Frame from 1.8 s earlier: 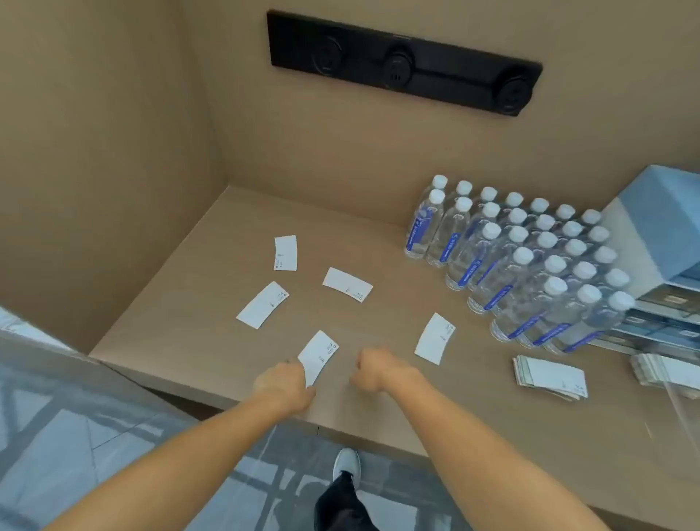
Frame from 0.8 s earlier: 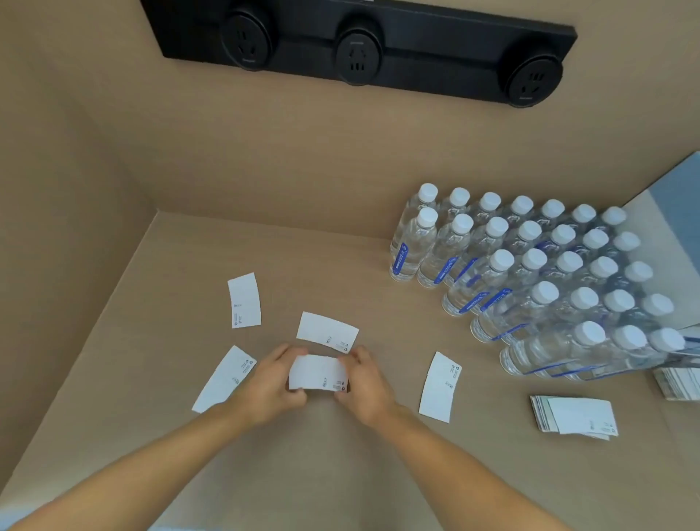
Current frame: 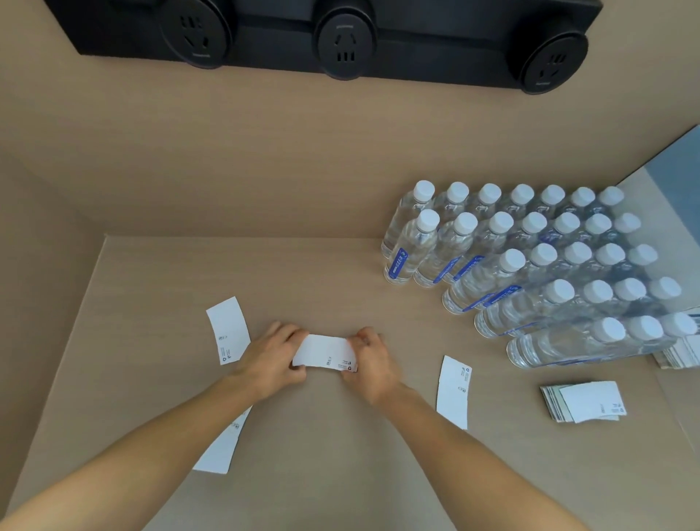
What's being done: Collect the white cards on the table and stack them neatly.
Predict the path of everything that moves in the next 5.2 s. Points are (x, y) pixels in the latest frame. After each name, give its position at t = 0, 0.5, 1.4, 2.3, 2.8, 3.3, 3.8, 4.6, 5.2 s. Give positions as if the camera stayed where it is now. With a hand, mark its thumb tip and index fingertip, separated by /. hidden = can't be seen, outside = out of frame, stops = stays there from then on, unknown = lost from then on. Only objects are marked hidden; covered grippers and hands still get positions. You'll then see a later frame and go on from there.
white card: (229, 330) (229, 330) (229, 330) (231, 332) (233, 332) (217, 329) (238, 328) (331, 344) (328, 354)
left hand: (302, 363)/(305, 330) (305, 362)/(311, 333) (304, 370)/(303, 334) (192, 329)/(226, 300) (206, 316)/(233, 300) (193, 350)/(194, 325) (215, 349)/(205, 325) (309, 360)/(305, 329) (301, 369)/(295, 348)
right hand: (346, 366)/(349, 345) (353, 366)/(353, 340) (362, 366)/(356, 342) (224, 350)/(249, 338) (215, 357)/(243, 341) (245, 335)/(244, 314) (268, 341)/(266, 308) (351, 367)/(358, 317) (351, 372)/(350, 343)

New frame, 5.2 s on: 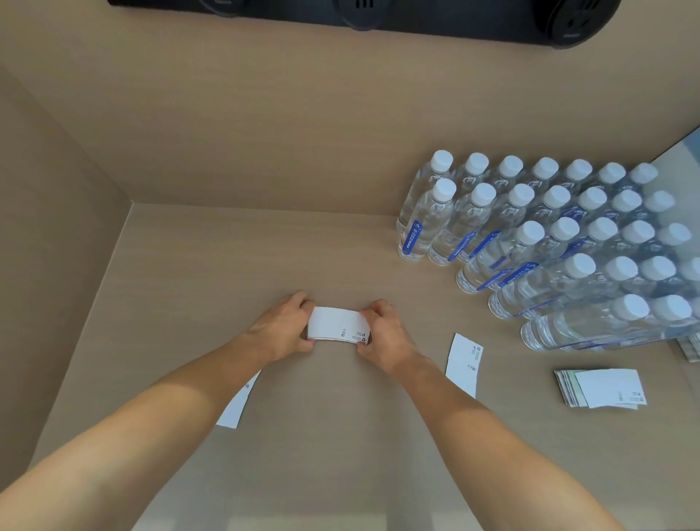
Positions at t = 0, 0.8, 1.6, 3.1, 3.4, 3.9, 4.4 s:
white card: (338, 325) (338, 326) hidden (346, 343) hidden hidden hidden
white card: (236, 404) (236, 404) (239, 384) (338, 317) (342, 325) stops
left hand: (311, 336)/(307, 316) (310, 343)/(310, 320) (223, 402)/(195, 388) (316, 333)/(310, 307) (320, 336)/(318, 312) (316, 334)/(318, 308) (309, 340)/(317, 326)
right hand: (360, 343)/(361, 315) (361, 344)/(363, 315) (273, 355)/(266, 340) (361, 334)/(359, 309) (362, 340)/(365, 316) (360, 346)/(360, 316) (375, 335)/(361, 315)

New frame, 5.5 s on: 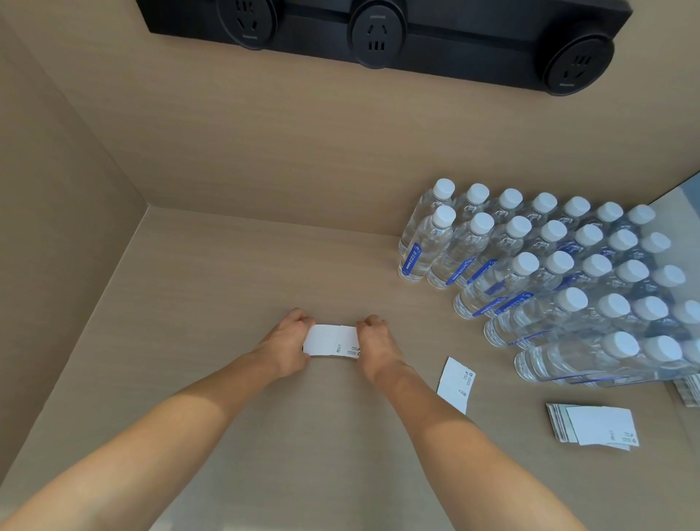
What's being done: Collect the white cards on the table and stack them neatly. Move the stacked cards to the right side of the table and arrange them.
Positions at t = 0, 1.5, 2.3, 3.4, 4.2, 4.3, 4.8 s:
white card: (456, 384) (481, 413) (478, 403) (445, 402) (342, 341) stops
left hand: (304, 350)/(311, 337) (450, 384)/(461, 369) (471, 423)/(440, 385) (405, 401)/(401, 369) (314, 350)/(306, 325) (311, 351)/(304, 326) (308, 349)/(310, 323)
right hand: (371, 347)/(361, 329) (513, 403)/(508, 388) (476, 386)/(452, 363) (451, 416)/(458, 391) (360, 351)/(365, 324) (357, 352)/(364, 327) (355, 352)/(363, 331)

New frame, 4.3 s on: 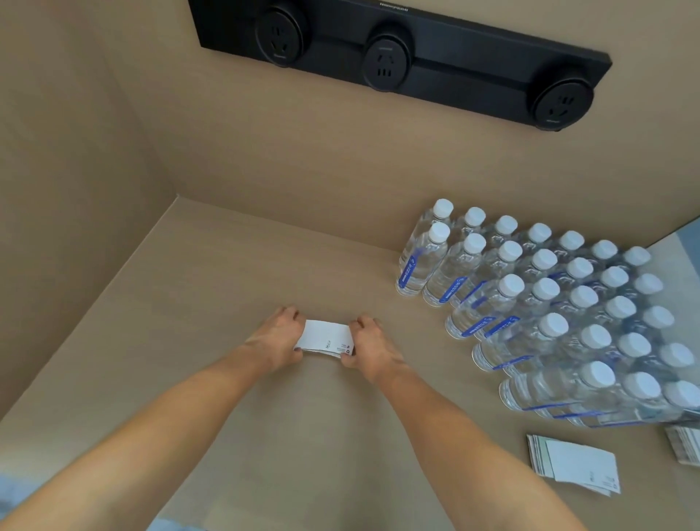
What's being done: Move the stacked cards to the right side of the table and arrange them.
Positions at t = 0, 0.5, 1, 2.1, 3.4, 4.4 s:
white card: (325, 337) (323, 338) (324, 341) (322, 341) (343, 388) outside
left hand: (300, 345)/(298, 321) (298, 343)/(303, 320) (297, 345)/(299, 335) (297, 349)/(302, 333) (312, 386)/(324, 366) outside
right hand: (343, 353)/(354, 331) (341, 353)/(352, 335) (349, 359)/(351, 340) (352, 355)/(351, 334) (371, 423)/(375, 401) outside

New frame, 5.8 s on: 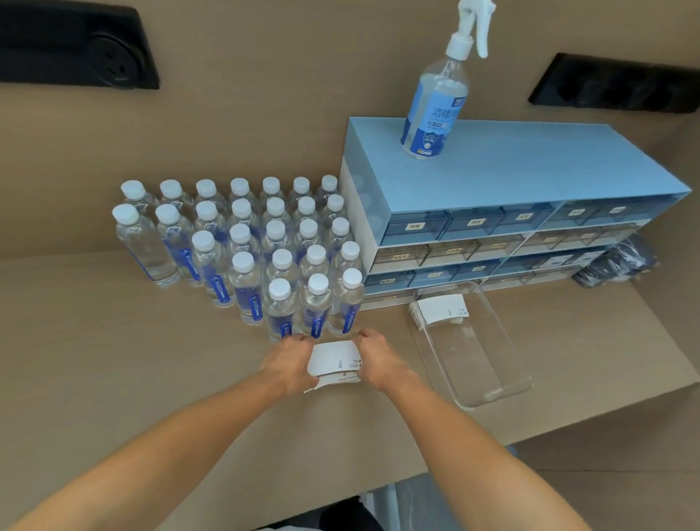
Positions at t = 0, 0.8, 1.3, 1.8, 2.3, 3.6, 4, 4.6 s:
white card: (334, 357) (337, 362) (330, 360) (331, 367) stops
left hand: (316, 375)/(313, 343) (322, 380)/(316, 351) (316, 378)/(312, 341) (317, 388)/(308, 355) (316, 382)/(310, 352) (322, 397)/(311, 353) (295, 326)/(305, 364) (322, 366)/(311, 367)
right hand: (366, 366)/(355, 345) (360, 371)/(350, 349) (358, 367)/(347, 349) (352, 390)/(344, 350) (355, 376)/(347, 355) (352, 394)/(348, 355) (361, 346)/(356, 357) (339, 360)/(356, 345)

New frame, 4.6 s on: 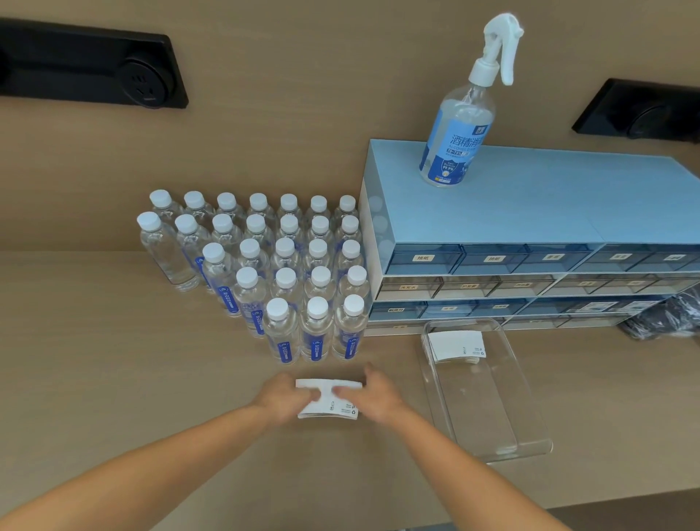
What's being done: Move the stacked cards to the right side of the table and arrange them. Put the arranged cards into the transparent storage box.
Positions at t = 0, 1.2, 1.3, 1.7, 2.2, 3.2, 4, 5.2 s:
white card: (328, 397) (349, 385) (366, 378) (443, 394) (486, 380) (461, 379) (461, 383) (471, 386)
thick stack of white cards: (328, 402) (349, 390) (366, 384) (442, 400) (486, 384) (462, 382) (462, 386) (472, 388)
left hand: (316, 392)/(306, 390) (334, 400)/(331, 376) (347, 392)/(344, 371) (412, 402)/(414, 377) (457, 395)/(458, 366) (439, 383)/(437, 369) (439, 392)/(434, 370) (448, 391)/(444, 366)
right hand: (334, 388)/(357, 373) (381, 399)/(372, 376) (394, 397)/(387, 372) (472, 431)/(471, 396) (515, 401)/(506, 378) (498, 376)/(478, 358) (500, 387)/(475, 361) (502, 400)/(483, 354)

